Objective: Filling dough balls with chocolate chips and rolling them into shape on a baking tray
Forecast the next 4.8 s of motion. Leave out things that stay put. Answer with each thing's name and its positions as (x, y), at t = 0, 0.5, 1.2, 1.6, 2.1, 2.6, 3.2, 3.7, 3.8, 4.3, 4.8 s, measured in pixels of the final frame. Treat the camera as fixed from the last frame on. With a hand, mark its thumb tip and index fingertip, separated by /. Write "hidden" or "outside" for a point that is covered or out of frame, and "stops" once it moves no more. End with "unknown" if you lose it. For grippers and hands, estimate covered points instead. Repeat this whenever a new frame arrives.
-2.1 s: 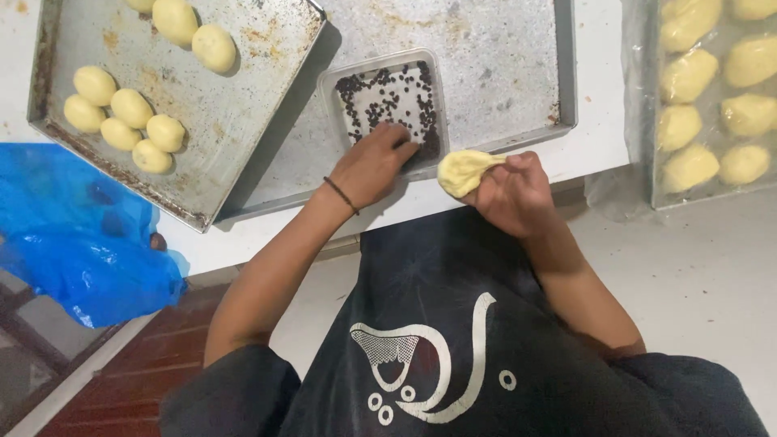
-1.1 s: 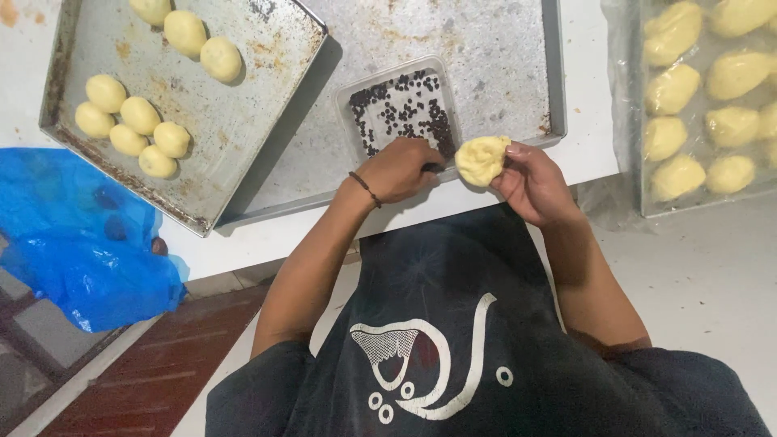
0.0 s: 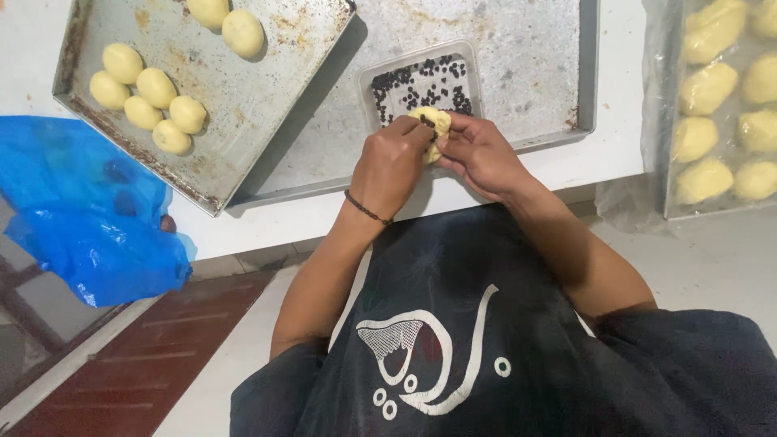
yellow dough piece: (431, 129) (481, 108) (477, 112) (443, 123) (436, 126) (440, 132) (412, 148) (407, 144) (411, 149) (396, 170) (375, 163)
left hand: (426, 142)/(432, 143) (454, 147)/(413, 112) (432, 130)/(442, 121) (424, 129)/(442, 118) (431, 129)/(439, 128) (413, 101)/(423, 90) (401, 138)/(407, 127) (392, 151)/(403, 123) (393, 167)/(403, 127) (382, 160)/(383, 151) (374, 177)/(368, 165)
right hand: (437, 144)/(424, 121) (501, 114)/(482, 90) (492, 117)/(474, 97) (445, 139)/(435, 112) (442, 139)/(428, 112) (460, 136)/(439, 113) (421, 138)/(408, 123) (410, 136)/(412, 112) (413, 141)/(416, 117) (392, 197)/(393, 138) (392, 171)/(380, 109)

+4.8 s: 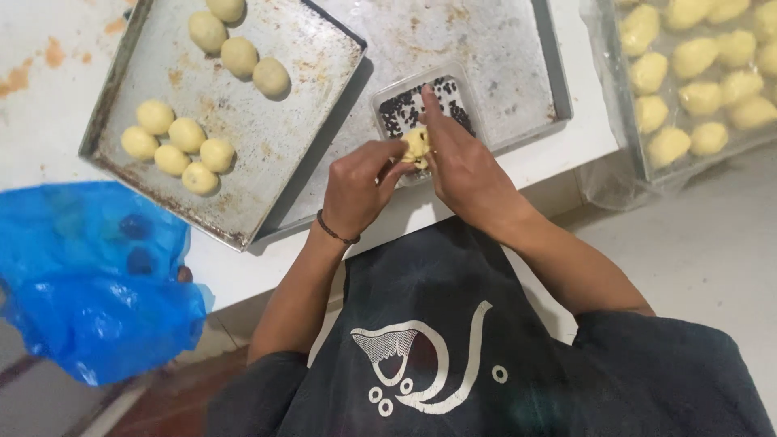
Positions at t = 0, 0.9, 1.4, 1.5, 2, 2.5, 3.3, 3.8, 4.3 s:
yellow dough piece: (416, 146) (435, 137) (476, 175) (466, 167) (461, 129) (463, 143) (438, 182) (386, 145) (268, 23)
left hand: (413, 163)/(407, 153) (427, 139)/(414, 126) (476, 176)/(479, 149) (466, 182)/(469, 168) (456, 135)/(459, 131) (464, 159)/(467, 154) (432, 200)/(434, 199) (315, 211)/(313, 208) (203, 256)/(201, 254)
right hand: (433, 149)/(424, 90) (461, 165)/(470, 60) (471, 197)/(406, 73) (469, 195)/(406, 50) (510, 83)/(441, 64) (487, 65)/(412, 77) (442, 110)/(383, 136) (380, 141)/(357, 132) (276, 54)/outside

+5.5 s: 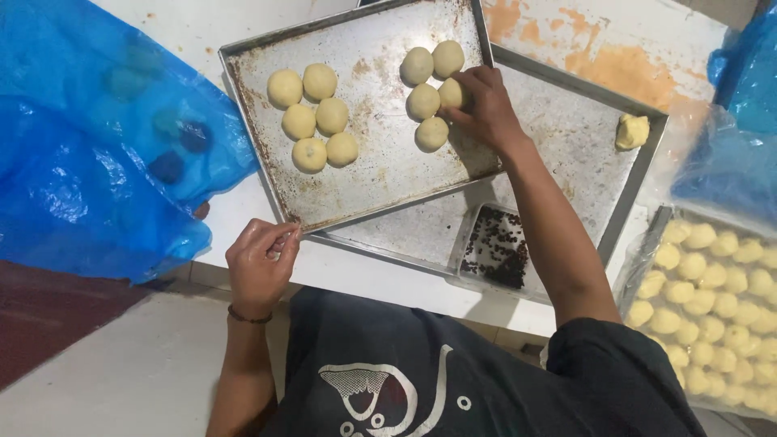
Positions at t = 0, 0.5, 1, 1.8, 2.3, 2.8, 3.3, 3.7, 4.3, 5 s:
yellow dough piece: (631, 131) (631, 131) (631, 131) (620, 123) (590, 200) (525, 296) (469, 319) (414, 300) (352, 296) (407, 269)
left hand: (298, 232)/(297, 227) (285, 237)/(284, 233) (277, 246)/(275, 242) (383, 271)/(381, 267) (481, 276)/(486, 264) (494, 313)/(500, 297) (452, 333)/(462, 332) (326, 310)/(325, 304) (319, 319)/(328, 319) (204, 345)/(231, 310)
right hand: (440, 113)/(448, 76) (443, 125)/(451, 66) (407, 146)/(421, 96) (616, 122)/(636, 106) (571, 208)/(596, 185) (547, 305)/(514, 275) (493, 332)/(469, 299) (439, 312)/(409, 284) (392, 302)/(356, 268) (404, 294)/(402, 256)

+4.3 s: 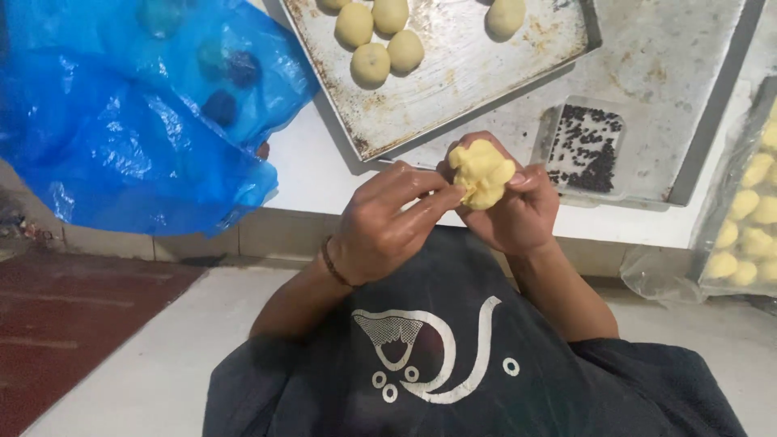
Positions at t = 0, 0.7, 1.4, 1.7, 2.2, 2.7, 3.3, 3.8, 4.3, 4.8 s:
yellow dough piece: (481, 174) (553, 153) (665, 188) (732, 197) (774, 202) (738, 185) (685, 202) (595, 204) (579, 192) (641, 196)
left hand: (455, 196)/(469, 192) (291, 283)/(308, 250) (576, 196)/(564, 182) (634, 196)/(611, 156) (666, 199)/(647, 139) (608, 167)/(597, 129) (594, 206)/(580, 190) (544, 205)/(533, 168) (523, 176)/(526, 154) (576, 178)/(574, 161)
right hand: (516, 184)/(468, 153) (506, 191)/(502, 148) (597, 215)/(653, 146) (628, 210)/(621, 175) (691, 188)/(675, 181) (663, 200)/(677, 159) (595, 206)/(587, 187) (558, 193)/(571, 172) (534, 193)/(548, 168) (582, 192)/(573, 178)

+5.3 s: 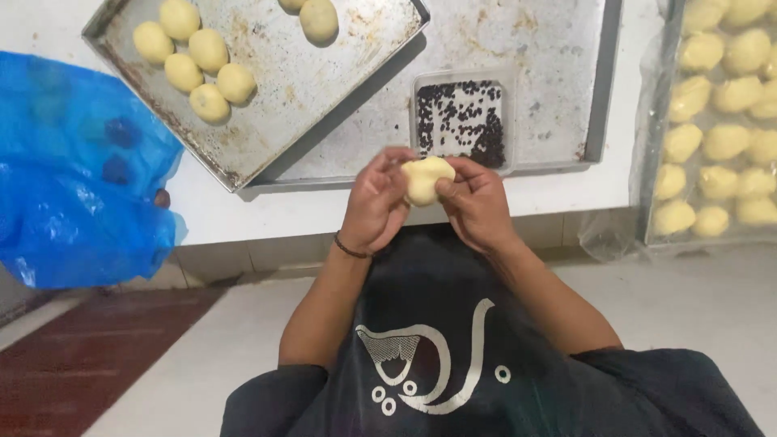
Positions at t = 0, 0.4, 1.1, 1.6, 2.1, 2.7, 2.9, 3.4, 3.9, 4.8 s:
yellow dough piece: (426, 180) (452, 176) (483, 178) (461, 215) (492, 224) (518, 213) (514, 213) (490, 212) (487, 206) (474, 146)
left hand: (406, 173)/(410, 153) (457, 183)/(437, 158) (491, 231)/(496, 208) (456, 213)/(455, 197) (501, 224)/(501, 213) (481, 162)/(492, 162) (455, 160)/(460, 164) (431, 129)/(445, 111) (422, 168)/(451, 163) (468, 147)/(480, 137)
right hand: (438, 183)/(438, 161) (459, 179)/(459, 126) (493, 170)/(478, 158) (456, 214)/(460, 196) (500, 212)/(497, 209) (538, 217)/(532, 198) (533, 216)/(527, 198) (508, 165)/(486, 172) (503, 163)/(485, 174) (482, 151)/(485, 125)

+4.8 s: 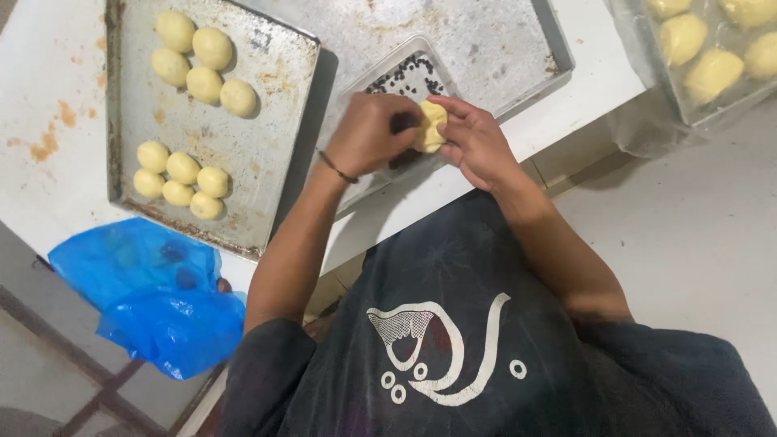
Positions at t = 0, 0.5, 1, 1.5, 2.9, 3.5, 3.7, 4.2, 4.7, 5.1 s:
yellow dough piece: (430, 126) (417, 126) (414, 125) (413, 125) (402, 118) (399, 113) (398, 115) (389, 127) (379, 127) (372, 126)
left hand: (417, 135)/(424, 120) (409, 131)/(415, 122) (400, 123)/(417, 122) (402, 124)/(414, 126) (367, 116)/(373, 113) (387, 110)/(382, 104) (383, 111)/(383, 110) (386, 135)/(376, 130) (375, 137)/(368, 133) (369, 137)/(360, 127)
right hand: (438, 129)/(431, 100) (425, 134)/(420, 106) (422, 133)/(416, 101) (420, 132)/(410, 104) (414, 123)/(401, 95) (397, 107)/(393, 86) (399, 113)/(388, 95) (396, 124)/(378, 108) (387, 133)/(368, 111) (385, 131)/(360, 85)

